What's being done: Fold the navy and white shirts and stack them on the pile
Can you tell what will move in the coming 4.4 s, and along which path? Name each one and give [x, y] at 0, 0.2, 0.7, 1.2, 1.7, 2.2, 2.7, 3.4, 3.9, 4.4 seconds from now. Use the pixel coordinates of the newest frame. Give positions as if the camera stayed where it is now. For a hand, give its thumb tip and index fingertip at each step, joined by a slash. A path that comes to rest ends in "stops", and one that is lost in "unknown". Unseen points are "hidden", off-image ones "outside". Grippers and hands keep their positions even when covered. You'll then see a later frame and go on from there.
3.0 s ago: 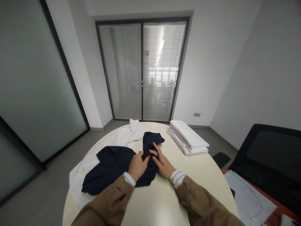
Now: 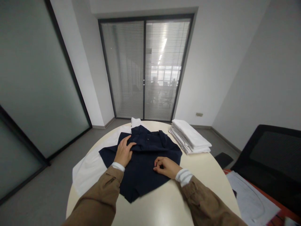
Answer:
navy shirt: [143, 161] [144, 162] [146, 151] [147, 152] [150, 160] [150, 169] [153, 170] [150, 166] [150, 166] [151, 164]
left hand: [129, 150]/[136, 144] [129, 148]/[133, 145] [145, 163]/[147, 161] [144, 160]/[145, 162] [149, 169]/[148, 170] [144, 162]/[147, 158] [150, 177]/[150, 162] [147, 163]/[145, 151] [148, 166]/[147, 157] [147, 164]/[147, 158]
right hand: [154, 169]/[159, 173] [157, 173]/[160, 172] [160, 158]/[159, 158] [159, 172]/[156, 166] [165, 155]/[167, 167] [160, 188]/[155, 159] [177, 148]/[182, 157] [170, 164]/[165, 149] [170, 153]/[173, 158] [175, 157]/[176, 157]

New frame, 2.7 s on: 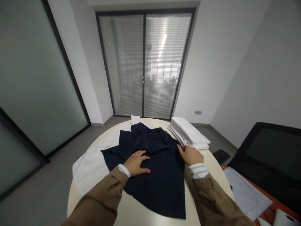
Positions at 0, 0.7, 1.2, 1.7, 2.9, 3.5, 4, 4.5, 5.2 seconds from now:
navy shirt: [153, 166] [150, 162] [151, 162] [151, 160] [150, 158] [149, 174] [151, 173] [146, 175] [145, 178]
left hand: [150, 173]/[150, 158] [147, 160]/[145, 148] [148, 162]/[147, 153] [147, 161]/[147, 155] [132, 150]/[135, 137] [125, 141]/[127, 136] [127, 139]/[123, 131] [110, 134]/[110, 135] [130, 141]/[130, 136]
right hand: [177, 145]/[182, 154] [170, 160]/[165, 146] [170, 150]/[173, 154] [174, 154]/[175, 154] [141, 188]/[137, 177] outside outside [139, 166]/[135, 153] unknown

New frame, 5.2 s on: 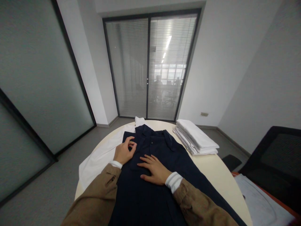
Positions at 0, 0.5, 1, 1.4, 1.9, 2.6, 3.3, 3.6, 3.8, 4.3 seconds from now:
navy shirt: [150, 183] [150, 180] [150, 176] [150, 175] [148, 171] [143, 166] [146, 166] [148, 168] [149, 169] [146, 171]
left hand: [135, 144]/[134, 139] [123, 142]/[121, 138] [128, 145]/[129, 141] [128, 145]/[129, 139] [130, 144]/[133, 141] [136, 148]/[135, 154] [127, 145]/[126, 138] [127, 145]/[127, 140] [127, 145]/[128, 140] [127, 145]/[125, 137]

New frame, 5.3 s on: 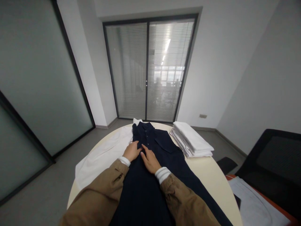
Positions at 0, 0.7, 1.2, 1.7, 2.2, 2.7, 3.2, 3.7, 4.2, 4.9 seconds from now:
navy shirt: [149, 178] [151, 178] [153, 180] [153, 180] [156, 175] [156, 174] [155, 173] [155, 178] stops
left hand: [141, 149]/[139, 141] [148, 166]/[144, 159] [151, 181]/[146, 179] [149, 184]/[151, 181] [155, 208]/[157, 204] [162, 208]/[161, 206] [159, 203]/[161, 193] [154, 186]/[153, 163] [152, 175]/[150, 168] unknown

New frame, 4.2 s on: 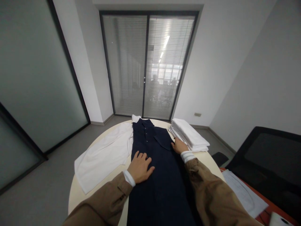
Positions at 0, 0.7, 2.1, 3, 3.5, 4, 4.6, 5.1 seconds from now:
navy shirt: [158, 174] [158, 173] [156, 173] [157, 172] [158, 172] [157, 168] [156, 164] [155, 169]
right hand: [172, 143]/[174, 139] [166, 139]/[164, 136] [155, 165]/[155, 159] [159, 146]/[162, 146] [166, 145]/[169, 145] [166, 145]/[168, 140] [161, 161]/[157, 150] [159, 160]/[156, 155]

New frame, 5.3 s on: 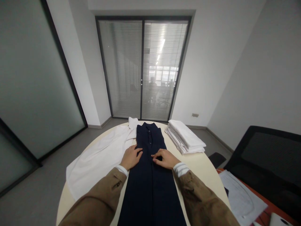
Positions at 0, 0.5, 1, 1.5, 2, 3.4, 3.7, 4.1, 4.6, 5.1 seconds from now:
navy shirt: [150, 174] [151, 170] [151, 167] [151, 166] [153, 175] [154, 179] [154, 180] [153, 182] [155, 185] [153, 185]
left hand: [142, 150]/[142, 148] [138, 140]/[137, 139] [140, 140]/[139, 141] [141, 135]/[140, 136] [136, 151]/[138, 149] [143, 156]/[140, 153] [143, 156]/[141, 147] [141, 154]/[143, 150] [139, 177]/[138, 171] [138, 158]/[135, 157]
right hand: [154, 160]/[152, 160] [165, 141]/[166, 142] [160, 139]/[161, 139] [158, 136]/[161, 135] [167, 157]/[164, 153] [164, 154]/[164, 145] [166, 154]/[168, 148] [171, 160]/[166, 157] [171, 153]/[170, 162] [165, 155]/[169, 152]

